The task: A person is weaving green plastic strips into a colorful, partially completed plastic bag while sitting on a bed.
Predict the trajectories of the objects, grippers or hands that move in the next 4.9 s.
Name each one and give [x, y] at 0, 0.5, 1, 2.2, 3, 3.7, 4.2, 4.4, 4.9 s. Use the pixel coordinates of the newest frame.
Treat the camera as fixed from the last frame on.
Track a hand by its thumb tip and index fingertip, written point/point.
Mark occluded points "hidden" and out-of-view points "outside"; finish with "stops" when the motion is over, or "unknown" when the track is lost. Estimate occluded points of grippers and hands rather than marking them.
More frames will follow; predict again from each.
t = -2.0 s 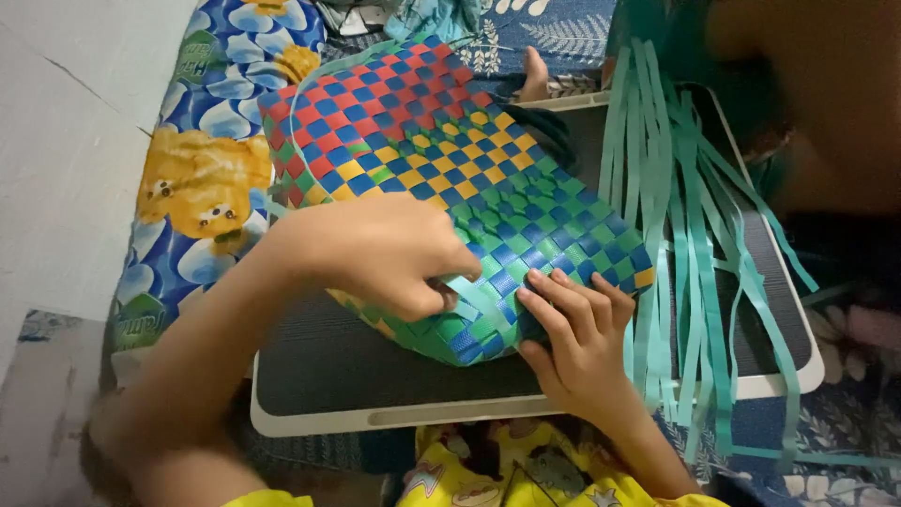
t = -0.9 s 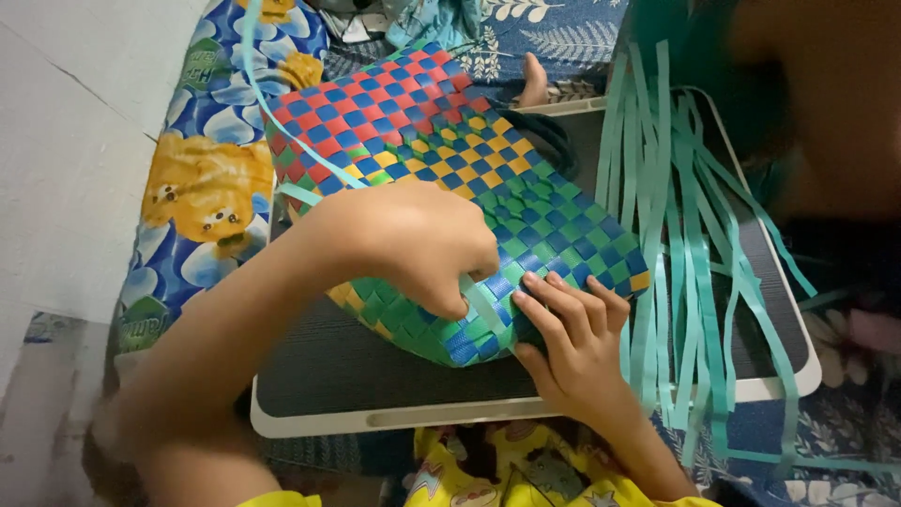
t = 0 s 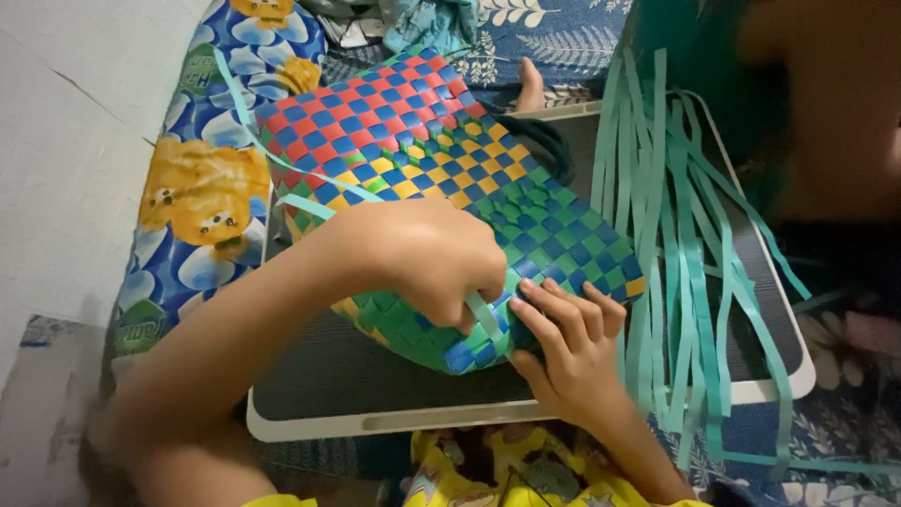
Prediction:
colorful woven plastic bag: [453, 194] [457, 199] [452, 196] [448, 216] [449, 212] [449, 216] [463, 207] [462, 201] [449, 209]
green plastic strip: [324, 179] [294, 177] [322, 177] [427, 192] [411, 195] [425, 237] [477, 275] [331, 206] [311, 208]
left hand: [466, 326]/[441, 296] [460, 326]/[453, 297] [483, 311]/[442, 288] [409, 157]/[369, 154] [386, 170]/[345, 169] [429, 206]/[356, 197] [488, 307]/[450, 265] [491, 314]/[458, 272] [470, 315]/[445, 278]
right hand: [512, 352]/[513, 301] [514, 353]/[513, 302] [515, 354]/[511, 301] [506, 349]/[511, 295] [494, 361]/[508, 299] [498, 373]/[509, 301] [494, 369]/[507, 304] [500, 366]/[509, 305] [491, 355]/[504, 305]

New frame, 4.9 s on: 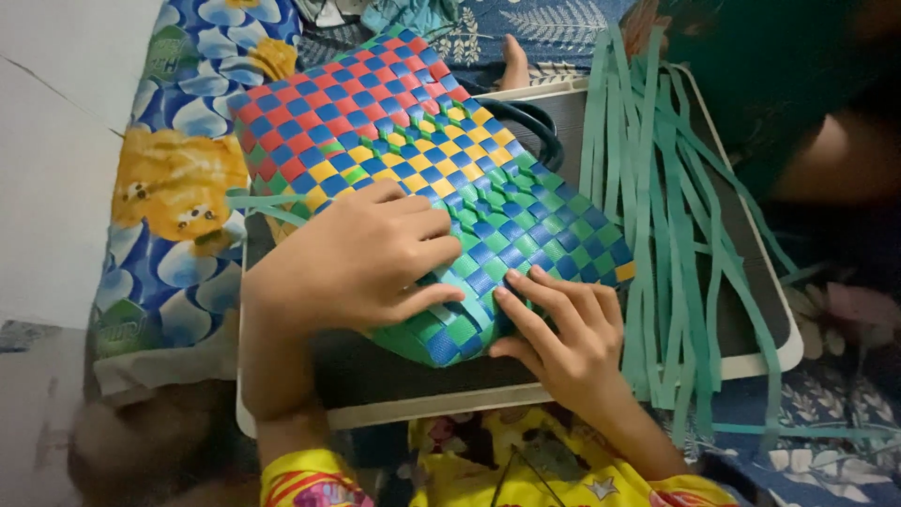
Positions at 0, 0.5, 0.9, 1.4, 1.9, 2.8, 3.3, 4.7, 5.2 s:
colorful woven plastic bag: [436, 194] [422, 204] [421, 204] [414, 207] stops
green plastic strip: [289, 199] [352, 223] stops
green plastic strip: [287, 217] [296, 228] [332, 246] [313, 239] [340, 218] [337, 242] [324, 243] [344, 249] [344, 249]
left hand: [463, 303]/[435, 266] [400, 311]/[402, 321] [427, 338]/[400, 346] [401, 310]/[415, 310] [424, 301]/[404, 321] [416, 321]/[408, 333] [407, 324]/[394, 335] [398, 436]/[431, 361] [379, 431]/[426, 368]
right hand: [485, 343]/[496, 292] [489, 333]/[487, 296] [493, 332]/[491, 297] [493, 335]/[488, 299] [498, 337]/[489, 300] [496, 340]/[488, 298] [449, 361]/[455, 347] [600, 278]/[626, 249] [637, 282]/[636, 260]

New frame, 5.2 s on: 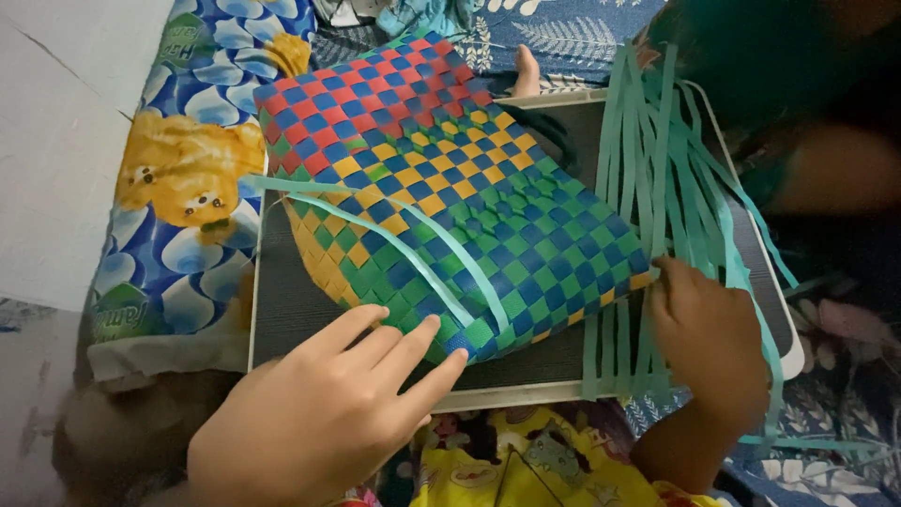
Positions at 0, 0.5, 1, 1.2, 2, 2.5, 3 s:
green plastic strip: hidden [684, 202] [680, 171] [672, 172] [451, 282] [459, 331] [475, 399]
left hand: [416, 417]/[466, 356] [427, 427]/[444, 365] [426, 424]/[447, 367] [421, 416]/[447, 363] [384, 281]/[441, 249] [423, 303]/[435, 299] [460, 311]/[440, 323]
right hand: [660, 285]/[657, 264] [642, 297]/[651, 268] [687, 266]/[676, 240] [684, 272]/[675, 252] [609, 338]/[583, 324] [627, 379]/[612, 380] [590, 472]/[581, 468]

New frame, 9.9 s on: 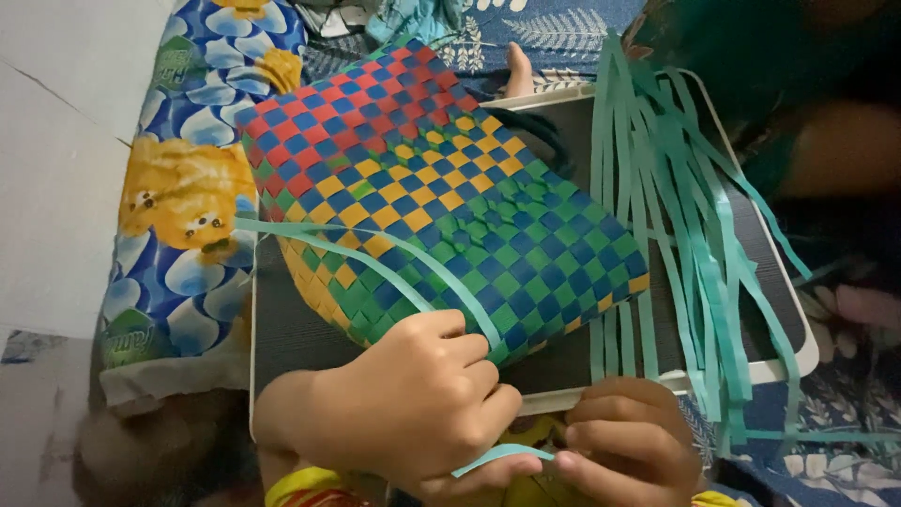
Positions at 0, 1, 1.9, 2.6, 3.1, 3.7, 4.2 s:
green plastic strip: [514, 449] [585, 417] [590, 444] [597, 430] [595, 417] [621, 402] [625, 387]
left hand: [541, 470]/[470, 417] [526, 337]/[570, 336] [553, 374]/[525, 342] [540, 368]/[519, 350] [552, 350]/[523, 347] [558, 347]/[530, 343] [548, 338]/[507, 298]
right hand: [545, 469]/[556, 452] [603, 454]/[631, 437] [533, 402]/[548, 391] [553, 399]/[553, 378] [549, 409]/[554, 355] [575, 378]/[566, 355] [595, 373]/[587, 346]

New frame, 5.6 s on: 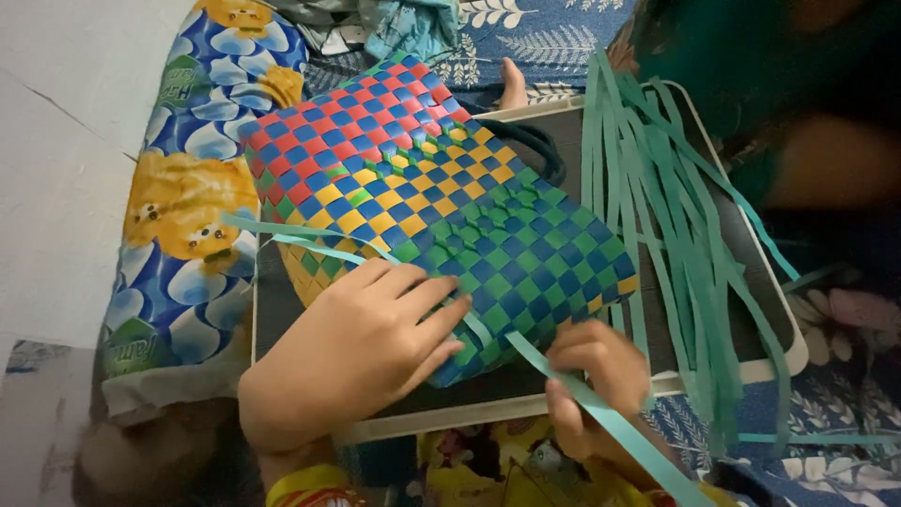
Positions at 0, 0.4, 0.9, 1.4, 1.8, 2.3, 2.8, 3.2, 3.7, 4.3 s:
green plastic strip: [602, 414] [595, 413] [572, 464] [614, 490] [587, 446] [600, 447] [605, 415] [613, 415] [612, 413] [596, 414]
left hand: [456, 356]/[467, 303] [435, 405]/[465, 326] [516, 453]/[542, 403] [525, 422]/[535, 393] [459, 392]/[479, 318] [448, 447]/[460, 291] [416, 409]/[462, 296] [421, 398]/[455, 308] [421, 398]/[451, 311] [421, 387]/[449, 317]
right hand: [554, 377]/[554, 372] [546, 368]/[547, 358] [573, 486]/[566, 449] [529, 434]/[539, 431] [541, 423]/[539, 414] [542, 406]/[523, 384] [540, 354]/[529, 349] [547, 364]/[530, 343] [528, 343]/[532, 333] [524, 332]/[519, 333]

